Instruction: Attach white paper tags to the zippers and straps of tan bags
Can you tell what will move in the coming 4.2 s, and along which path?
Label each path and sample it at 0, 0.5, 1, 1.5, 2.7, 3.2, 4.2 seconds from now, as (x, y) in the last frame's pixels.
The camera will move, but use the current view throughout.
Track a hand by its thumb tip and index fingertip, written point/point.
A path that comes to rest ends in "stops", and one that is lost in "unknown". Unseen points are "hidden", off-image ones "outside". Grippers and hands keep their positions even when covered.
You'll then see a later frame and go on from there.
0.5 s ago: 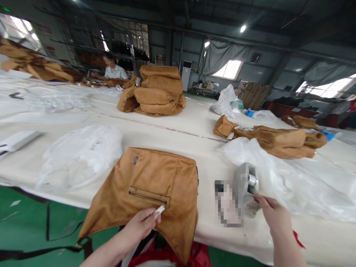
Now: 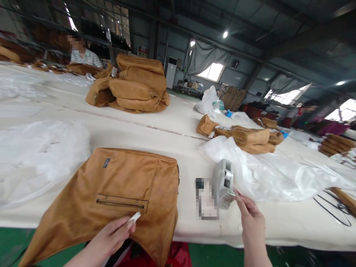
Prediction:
long white paper strip: (135, 218) (135, 218) (135, 218) (135, 220) (134, 221) (135, 222) (115, 253)
piece of clear tape: (233, 192) (230, 209) (136, 220) hidden hidden hidden hidden
right hand: (235, 197)/(236, 199) (229, 209)/(229, 212) (136, 222)/(134, 233) (133, 224)/(136, 237) (134, 222)/(131, 238) (128, 225)/(131, 241) (129, 223)/(122, 227)

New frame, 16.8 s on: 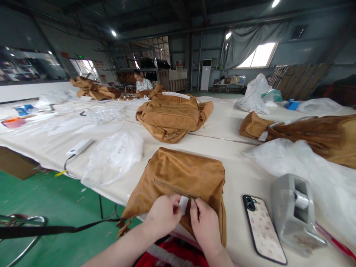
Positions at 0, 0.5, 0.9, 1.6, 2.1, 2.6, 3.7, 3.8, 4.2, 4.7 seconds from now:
piece of clear tape: hidden hidden hidden hidden hidden hidden hidden hidden (315, 236) (302, 251)
right hand: (194, 203)/(191, 213) (192, 207)/(188, 210) (193, 204)/(190, 209) (193, 195)/(189, 203) (187, 198)/(184, 205) (186, 194)/(186, 204) (328, 232)/(317, 228) (322, 229)/(311, 228) (318, 244)/(319, 247) (301, 255)/(294, 256)

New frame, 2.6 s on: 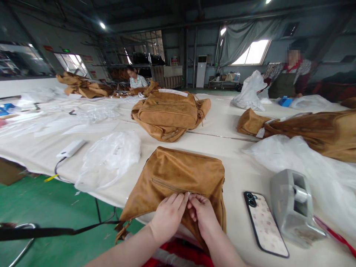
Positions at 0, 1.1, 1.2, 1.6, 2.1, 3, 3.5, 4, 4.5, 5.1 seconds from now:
small white paper tag: (188, 194) (187, 197) (187, 197) (187, 198) (187, 198) (188, 201) (187, 203) stops
piece of clear tape: hidden hidden hidden (316, 229) (304, 244) (189, 204) hidden hidden hidden hidden
left hand: (181, 207)/(189, 196) (187, 202)/(188, 203) (188, 201)/(188, 202) (187, 202)/(188, 203) (185, 200)/(187, 199) (186, 203)/(190, 204) (186, 206)/(191, 205) (184, 208)/(185, 199) (185, 205)/(190, 204) (187, 198)/(186, 210)
right hand: (189, 194)/(189, 205) (328, 224)/(317, 221) (322, 222)/(311, 220) (320, 236)/(319, 239) (304, 249)/(296, 249) (187, 204)/(185, 209) (187, 202)/(187, 210) (191, 206)/(189, 208) (188, 204)/(188, 214) (187, 205)/(186, 217)

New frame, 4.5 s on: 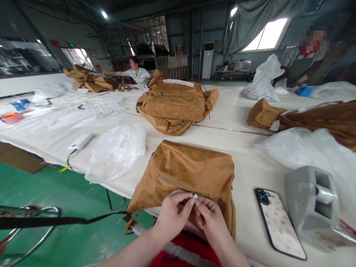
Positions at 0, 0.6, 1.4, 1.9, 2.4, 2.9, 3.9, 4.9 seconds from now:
left hand: (192, 200)/(197, 199) (194, 193)/(194, 205) (169, 175)/(171, 181) (192, 192)/(189, 208) (189, 196)/(190, 206) (186, 213)/(195, 199) (203, 191)/(205, 189) (202, 192)/(202, 191)
right hand: (195, 199)/(195, 209) (194, 200)/(193, 212) (189, 198)/(191, 211) (192, 200)/(192, 214) (190, 201)/(189, 209) (190, 202)/(187, 206) (207, 196)/(205, 199) (209, 194)/(208, 197)

